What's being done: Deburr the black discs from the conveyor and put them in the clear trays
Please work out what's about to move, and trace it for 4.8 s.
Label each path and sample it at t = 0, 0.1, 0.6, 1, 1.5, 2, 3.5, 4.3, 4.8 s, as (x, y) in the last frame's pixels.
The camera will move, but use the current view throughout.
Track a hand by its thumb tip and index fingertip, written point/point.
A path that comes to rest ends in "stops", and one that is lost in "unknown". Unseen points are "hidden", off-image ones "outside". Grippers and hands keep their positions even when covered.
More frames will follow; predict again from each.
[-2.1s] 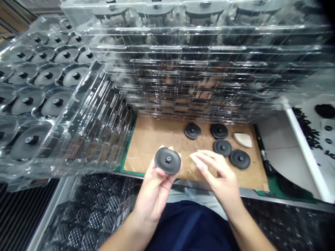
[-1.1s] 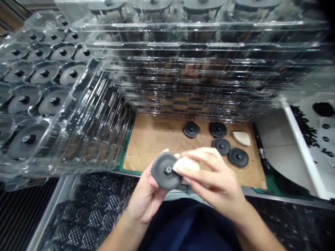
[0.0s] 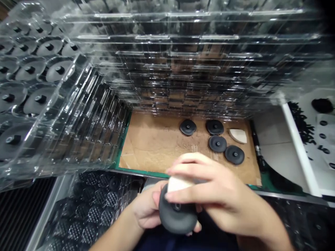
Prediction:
black disc: (178, 210) (179, 216) (172, 198) (168, 181) (157, 163) (167, 165) (174, 196) (171, 181) (170, 172)
white wedge sponge: (179, 185) (172, 190) (181, 171) (175, 162) (193, 180) (190, 159) hidden (197, 165) (201, 167)
left hand: (183, 196)/(197, 198) (183, 199)/(199, 201) (164, 200)/(187, 179) (160, 192)/(175, 164) (147, 171)/(155, 148) (160, 173)/(165, 150) (175, 191)/(183, 172) (159, 186)/(175, 163) (168, 195)/(177, 169)
right hand: (190, 189)/(170, 201) (189, 196)/(170, 208) (192, 179)/(168, 184) (189, 172)/(167, 175) (193, 178)/(184, 178) (187, 166)/(183, 157) (179, 176)/(160, 180) (196, 164)/(192, 159) (173, 202)/(154, 189)

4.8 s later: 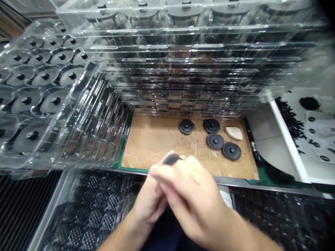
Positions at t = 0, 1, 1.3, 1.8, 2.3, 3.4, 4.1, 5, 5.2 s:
black disc: (172, 160) (172, 176) (167, 173) (167, 165) (168, 176) (179, 202) (178, 205) (174, 165) (168, 183)
white wedge sponge: (201, 161) (210, 164) (185, 166) (186, 173) (168, 165) (189, 162) (180, 167) (162, 177) (167, 172)
left hand: (171, 178)/(178, 159) (165, 184)/(174, 157) (163, 181)/(168, 157) (159, 168)/(166, 152) (170, 173)/(172, 156) (168, 195)/(196, 182) (175, 195)/(187, 174) (171, 185)/(177, 159) (168, 183)/(177, 160)
right hand: (175, 180)/(158, 172) (207, 167)/(201, 155) (190, 170)/(174, 164) (186, 165)/(182, 162) (169, 170)/(158, 165) (193, 162)/(183, 158) (194, 186)/(170, 186) (181, 187)/(166, 175) (172, 182)/(159, 173)

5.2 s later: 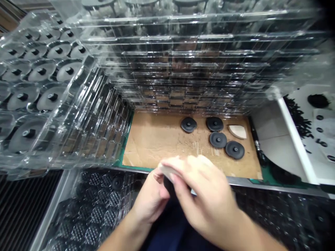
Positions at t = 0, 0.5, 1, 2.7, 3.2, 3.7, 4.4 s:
black disc: (170, 185) (177, 181) (177, 183) hidden hidden hidden hidden
white wedge sponge: (169, 173) (214, 180) (210, 180) (193, 156) (193, 156) (193, 156) (182, 155)
black disc: hidden hidden hidden hidden outside (191, 190) (152, 157)
left hand: (170, 186)/(178, 161) (168, 194)/(179, 158) (168, 199)/(178, 161) (223, 190)/(219, 189) (202, 197)/(202, 186) (182, 198)/(188, 162) (145, 162)/(154, 146)
right hand: (175, 185)/(160, 176) (213, 177)/(206, 168) (209, 180)/(203, 169) unknown

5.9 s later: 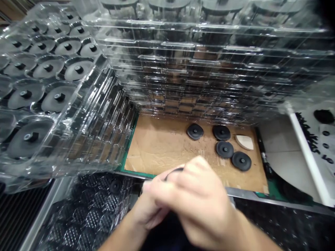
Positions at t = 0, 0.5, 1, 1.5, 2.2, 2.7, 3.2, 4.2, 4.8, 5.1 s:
white wedge sponge: hidden (193, 166) (191, 171) (185, 185) (198, 200) (178, 190) (193, 164) (183, 188) (199, 166) (193, 177)
black disc: (174, 174) (173, 179) (179, 177) (190, 202) (187, 196) (188, 198) (189, 200) (190, 187) (182, 178) (179, 176)
left hand: (173, 192)/(186, 172) (162, 190)/(170, 159) (171, 178)/(177, 161) (192, 195)/(190, 171) (191, 206)/(185, 168) unknown
right hand: (173, 191)/(152, 186) (191, 173)/(189, 161) (191, 172)/(186, 172) (191, 201)/(175, 195) (210, 212)/(194, 205) (188, 198)/(169, 195) (204, 168)/(187, 163) (213, 201)/(193, 192) (201, 166)/(192, 162) (195, 170)/(191, 168)

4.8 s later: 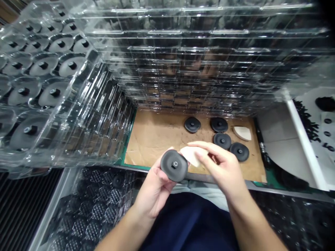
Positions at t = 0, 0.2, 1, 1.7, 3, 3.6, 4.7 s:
white wedge sponge: (192, 155) (189, 168) (185, 189) (177, 160) (154, 163) (194, 154) hidden
black disc: (174, 165) (172, 164) (176, 174) (183, 183) (174, 186) (175, 168) (171, 178)
left hand: (171, 172)/(174, 151) (165, 169)/(171, 150) (176, 184)/(180, 156) (182, 183)/(192, 171) (172, 180)/(180, 161) (172, 172)/(175, 151) (157, 187)/(174, 157)
right hand: (194, 155)/(186, 151) (191, 161)/(188, 160) (190, 188)/(175, 183) (189, 162)/(171, 162) (180, 169)/(157, 171) (197, 159)/(188, 142) (189, 168)/(182, 168)

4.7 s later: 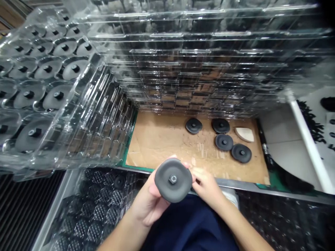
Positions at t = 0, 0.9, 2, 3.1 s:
white wedge sponge: hidden (147, 192) (166, 183) (186, 156)
black disc: (173, 180) hidden (175, 169) (180, 187)
left hand: (160, 189)/(176, 159) (165, 183)/(177, 174) (171, 185)/(179, 157) (159, 181)/(187, 168)
right hand: (191, 170)/(184, 170) (169, 178)/(153, 183) (180, 195)/(164, 184) (193, 170)/(184, 168)

